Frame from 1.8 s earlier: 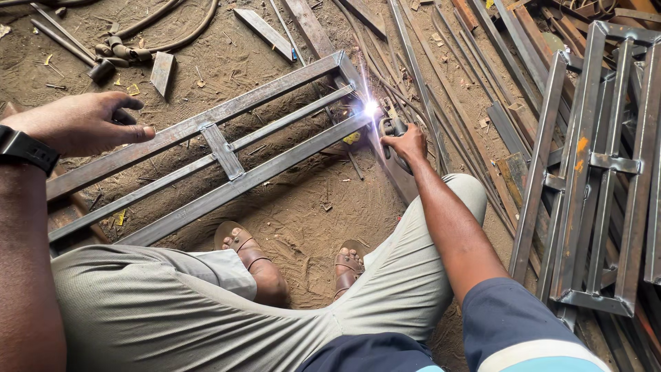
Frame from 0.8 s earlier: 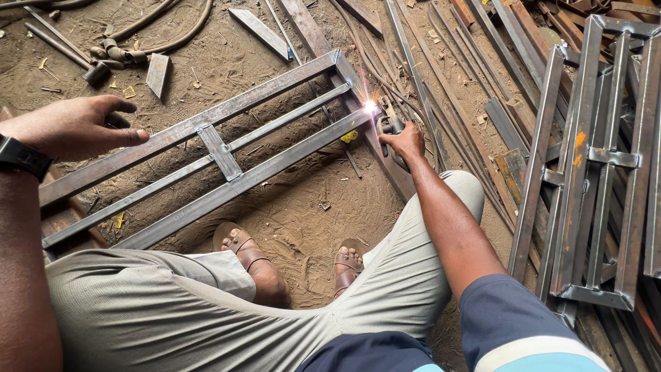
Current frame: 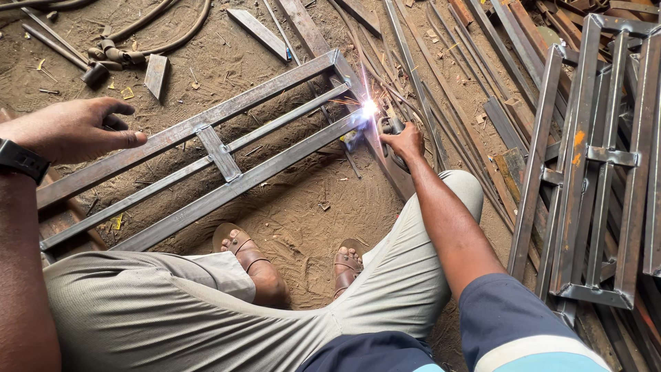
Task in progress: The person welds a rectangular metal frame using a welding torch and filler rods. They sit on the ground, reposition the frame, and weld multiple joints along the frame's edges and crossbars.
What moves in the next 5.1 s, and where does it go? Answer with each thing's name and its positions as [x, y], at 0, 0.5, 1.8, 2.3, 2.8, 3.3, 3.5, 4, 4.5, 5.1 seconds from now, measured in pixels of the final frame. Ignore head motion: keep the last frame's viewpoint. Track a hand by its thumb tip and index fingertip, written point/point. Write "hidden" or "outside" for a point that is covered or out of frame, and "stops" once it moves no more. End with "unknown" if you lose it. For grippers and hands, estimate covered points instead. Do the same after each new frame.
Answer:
welding torch (electrode holder): [391, 124] [389, 126] [388, 121] [388, 122] [391, 117] [396, 117] [392, 115] [389, 115] [390, 107] [483, 96]
left hand: [145, 140]/[120, 111] [138, 141]/[115, 113] [135, 132]/[111, 106] [133, 136]/[112, 107] [136, 132]/[114, 104] [141, 126]/[121, 102] [139, 125]/[115, 99] [128, 130]/[107, 102] [123, 144]/[104, 114] [128, 169]/[112, 145]
right hand: [377, 134]/[400, 127] [374, 136]/[398, 128] [373, 133]/[400, 121] [370, 135]/[400, 124] [374, 132]/[401, 122] [376, 128]/[402, 122] [376, 129]/[400, 121] [371, 131]/[397, 125] [369, 118]/[390, 116] [476, 122]/[500, 108]

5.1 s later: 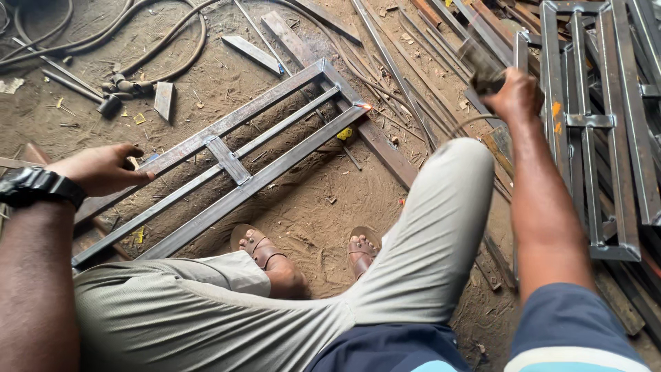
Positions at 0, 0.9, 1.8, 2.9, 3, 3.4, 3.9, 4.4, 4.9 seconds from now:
rectangular steel frame: [227, 160] [227, 160] [232, 154] [229, 136] [233, 124] [251, 163] [243, 158] [241, 160] [236, 160]
welding torch (electrode holder): [483, 72] [432, 203] hidden hidden hidden hidden hidden hidden hidden
left hand: [153, 178]/[134, 159] [175, 210]/[138, 180] [204, 233]/[190, 215] [189, 188]/[169, 183] [172, 177]/[150, 174] [173, 194]/[161, 184] [169, 179]/[156, 171] [180, 186]/[155, 171] [212, 202]/[199, 184]
right hand: [480, 98]/[502, 81] [418, 204]/[441, 193] [308, 153]/[294, 126] [309, 120]/[299, 111] [306, 100]/[307, 82] [301, 106]/[296, 83] [328, 155]/[305, 137] [320, 154]/[306, 144] [309, 148]/[308, 149]

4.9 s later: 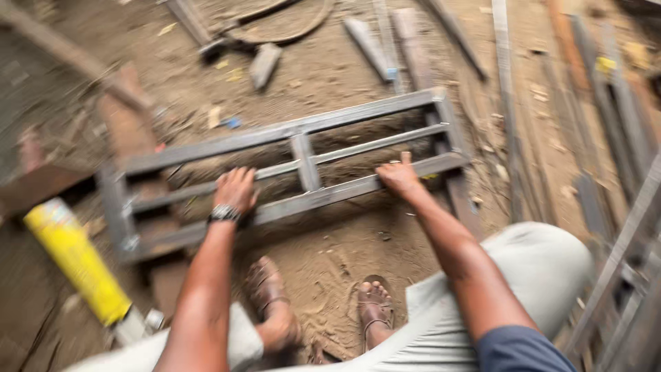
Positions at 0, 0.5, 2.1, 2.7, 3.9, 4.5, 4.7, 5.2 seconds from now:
rectangular steel frame: [305, 162] [305, 154] [296, 145] stops
bunch of welding rods: hidden hidden hidden [136, 337] [182, 347] [185, 320] [184, 289] hidden
left hand: [262, 186]/[257, 163] [238, 165]/[240, 164] [160, 348]/[146, 348] [152, 344]/[132, 352] [219, 362]/[211, 360] [194, 305]/[205, 297] [206, 276]/[211, 274] [242, 256]/[248, 256]
right hand: [377, 169]/[375, 168] [383, 165]/[373, 158] [160, 161]/[122, 123] [203, 209]/[187, 180] [183, 242]/[168, 203] [193, 133]/[195, 100] [455, 172]/[477, 155] [452, 314]/[483, 311]

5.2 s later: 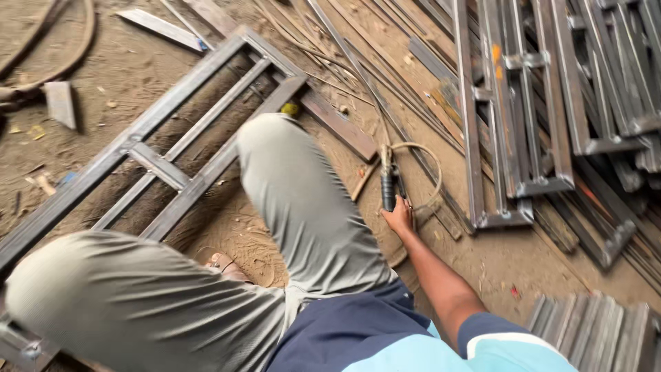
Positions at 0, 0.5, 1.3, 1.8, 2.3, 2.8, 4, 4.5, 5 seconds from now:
welding torch (electrode holder): [387, 181] [387, 162] outside outside [375, 47] [329, 98] [318, 104] stops
bunch of welding rods: hidden hidden outside outside outside [59, 48] [143, 78] [140, 82] [138, 83]
left hand: [165, 287]/[173, 283] [158, 301]/[170, 293] outside outside outside [63, 96]/[61, 84] [132, 115]/[126, 108] [127, 120]/[122, 112] [126, 121]/[120, 111]
right hand: [376, 206]/[396, 188] [375, 176]/[390, 168] outside outside [389, 63]/[374, 33] [319, 101]/[328, 88] [307, 121]/[326, 106] stops

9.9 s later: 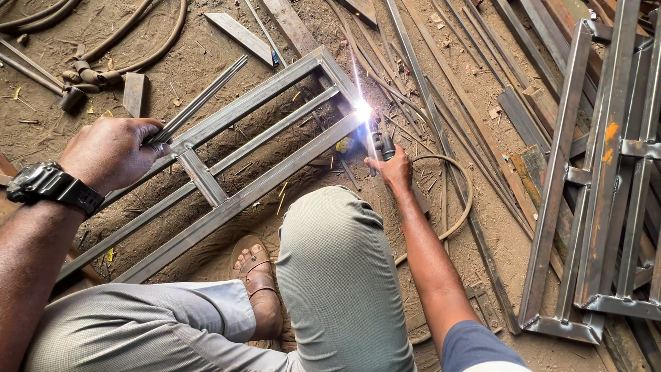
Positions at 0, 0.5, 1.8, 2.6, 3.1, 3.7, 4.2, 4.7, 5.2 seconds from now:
welding torch (electrode holder): [382, 143] [382, 144] [387, 145] [388, 146] [388, 145] [391, 141] [481, 104] [469, 93] [434, 138]
bunch of welding rods: [188, 110] [187, 112] [186, 112] [187, 113] [187, 113] [189, 118] [195, 115] [275, 66] [320, 84]
left hand: [166, 150]/[162, 135] [166, 152]/[160, 134] [165, 153]/[161, 137] [166, 154]/[161, 136] [166, 155]/[161, 138] [166, 157]/[162, 144] [169, 131]/[173, 127] [336, 91]/[330, 94] [288, 98]/[294, 96]
right hand: [365, 158]/[389, 148] [366, 159]/[390, 149] [366, 157]/[393, 149] [367, 159]/[394, 148] [369, 158]/[391, 153] [372, 156]/[394, 156] [477, 102]/[473, 99] [486, 131]/[500, 97] [438, 168]/[456, 147]

